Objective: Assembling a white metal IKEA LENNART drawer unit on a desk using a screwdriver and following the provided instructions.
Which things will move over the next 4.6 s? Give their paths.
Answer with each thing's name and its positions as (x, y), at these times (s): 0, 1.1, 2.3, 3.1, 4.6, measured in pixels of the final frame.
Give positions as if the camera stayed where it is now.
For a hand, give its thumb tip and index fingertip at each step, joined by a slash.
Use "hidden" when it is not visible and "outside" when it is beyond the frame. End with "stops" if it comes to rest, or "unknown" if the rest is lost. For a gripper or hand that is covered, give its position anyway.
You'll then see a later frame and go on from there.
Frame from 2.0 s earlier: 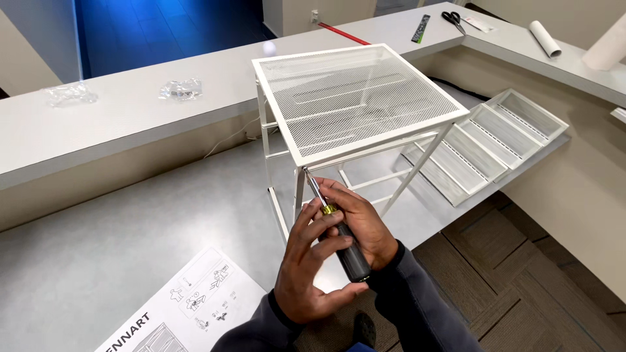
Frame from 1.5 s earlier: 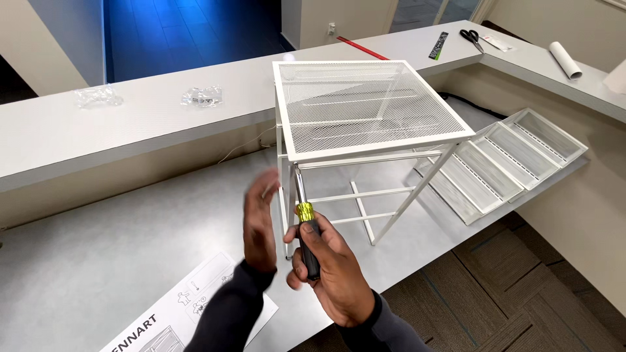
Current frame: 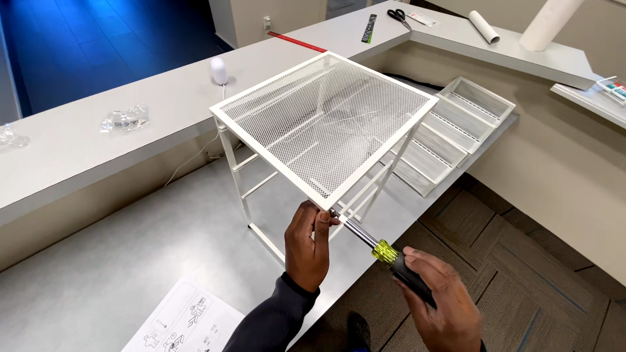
black and yellow-green screwdriver: (388, 255) (406, 259) (419, 258) (419, 262) (413, 261)
small metal screw: (333, 212) (354, 218) (362, 222) (360, 222) (357, 220)
left hand: (322, 214)/(336, 224) (345, 219)/(356, 222) (351, 225)/(359, 223) (351, 226)/(360, 222) (347, 224)/(357, 228)
right hand: (394, 284)/(411, 259) (427, 278)/(414, 274) (444, 265)/(436, 268) (439, 275)/(435, 275) (435, 271)/(433, 268)

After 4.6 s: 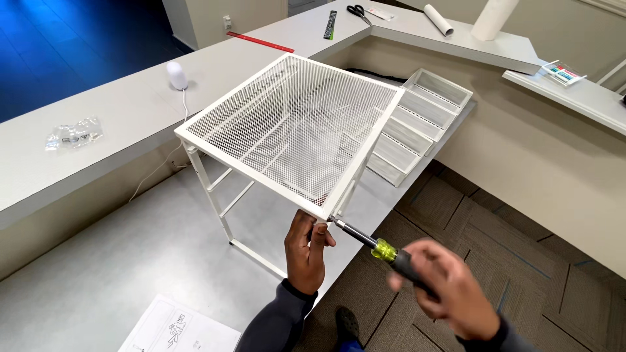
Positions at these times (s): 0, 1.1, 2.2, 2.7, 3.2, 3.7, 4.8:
black and yellow-green screwdriver: (387, 253) (384, 253) (379, 252) (379, 253) (379, 252) (375, 254) (376, 249)
left hand: (320, 224)/(331, 227) (317, 228)/(330, 235) (313, 228)/(325, 225) (312, 226)/(323, 226) (311, 226)/(318, 236) (310, 227)/(315, 242) (314, 227)/(321, 234)
right hand: (409, 260)/(406, 257) (388, 282)/(400, 247) (390, 275)/(402, 264) (402, 263)/(392, 261) (395, 275)/(401, 253) (389, 275)/(389, 259) (389, 272)/(384, 258)

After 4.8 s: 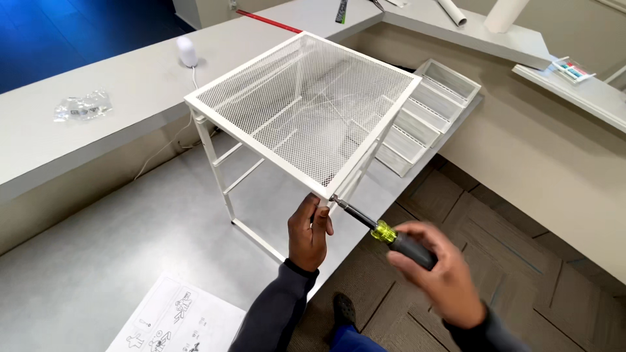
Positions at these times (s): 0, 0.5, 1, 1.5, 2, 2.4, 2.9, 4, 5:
black and yellow-green screwdriver: (386, 234) (383, 242) (383, 239) (379, 258) (365, 299) (361, 304) (381, 289) (467, 208) (446, 180)
small metal screw: hidden hidden hidden hidden hidden hidden hidden (435, 182) (437, 142)
left hand: (326, 210)/(330, 218) (323, 211)/(331, 201) (322, 205)/(330, 209) (266, 281)/(262, 270) (190, 351)/(190, 344) (187, 346)/(182, 344) (312, 290)/(309, 287) (434, 181)/(431, 181) (438, 138)/(427, 131)
right hand: (398, 257)/(394, 243) (391, 264)/(393, 239) (398, 249)/(383, 231) (391, 274)/(380, 257) (378, 304)/(367, 299) (373, 310)/(364, 304) (391, 305)/(382, 286) (474, 218)/(464, 201) (434, 179)/(414, 159)

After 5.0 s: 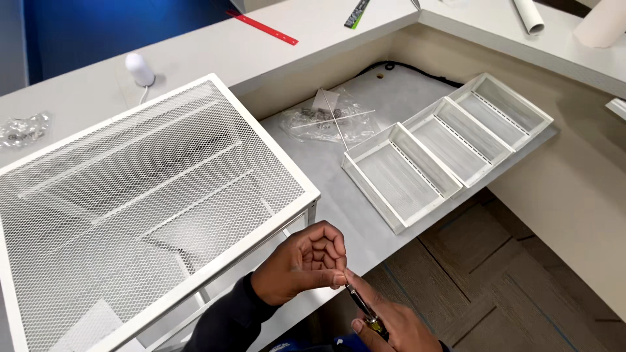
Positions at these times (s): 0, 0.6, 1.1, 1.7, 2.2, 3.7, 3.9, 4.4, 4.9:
black and yellow-green screwdriver: (374, 322) (377, 302) (365, 283) (352, 273) (346, 277) (359, 267) (358, 259) (353, 249) (358, 244)
small metal screw: (346, 284) (352, 266) (334, 236) (316, 218) (305, 213) (322, 202) (320, 197) (313, 188) (312, 186)
left hand: (347, 280)/(342, 258) (354, 263)/(342, 242) (301, 236)/(274, 218) (294, 213)/(293, 199) (291, 214)/(290, 203) (336, 222)/(326, 191) (333, 216)/(318, 182) (326, 206)/(305, 171) (326, 204)/(307, 170)
right hand: (352, 319)/(347, 269) (362, 301)/(346, 256) (348, 281)/(334, 234) (332, 266)/(318, 216) (320, 259)/(305, 208) (350, 238)/(330, 221) (356, 244)/(333, 218) (358, 235)/(341, 224) (369, 254)/(366, 238)

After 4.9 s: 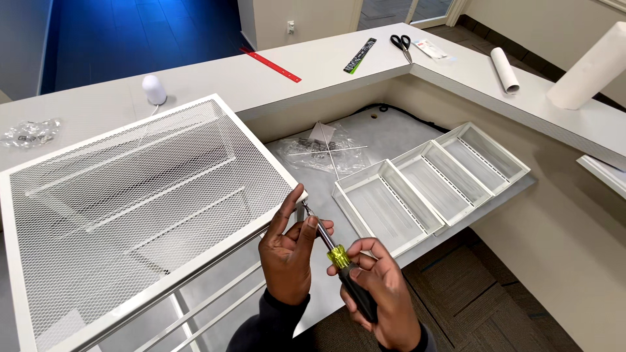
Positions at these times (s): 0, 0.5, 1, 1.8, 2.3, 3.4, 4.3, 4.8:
black and yellow-green screwdriver: (341, 261) (351, 263) (349, 271) (351, 269) (351, 270) (356, 274) (352, 274) (354, 267)
small metal screw: (304, 203) (310, 213) (311, 214) (310, 215) (312, 216) (316, 219) (314, 218) (314, 215)
left hand: (315, 218)/(300, 188) (300, 221)/(313, 207) (301, 222)/(308, 212) stops
right hand: (351, 271)/(349, 256) (362, 289)/(355, 267) (354, 300)/(361, 262) (353, 304)/(369, 278) (370, 282)/(353, 283) (369, 284)/(353, 291) (364, 282)/(347, 290) (355, 289)/(364, 269)

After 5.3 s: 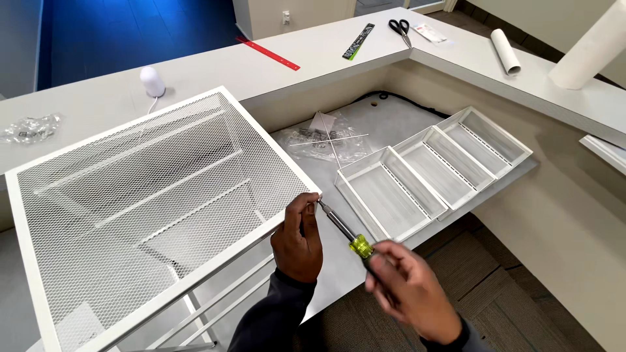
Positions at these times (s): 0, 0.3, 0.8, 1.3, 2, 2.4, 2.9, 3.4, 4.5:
black and yellow-green screwdriver: (363, 248) (363, 247) (357, 256) (352, 254) (357, 254) (351, 252) (352, 252) (357, 246) (355, 247)
right hand: (374, 259)/(364, 263) (360, 277)/(368, 263) (374, 259)/(348, 278) (351, 282)/(353, 268) (374, 256)/(351, 262) (370, 258)/(341, 272) (365, 260)/(347, 252) (359, 270)/(368, 241) (369, 259)/(355, 238)

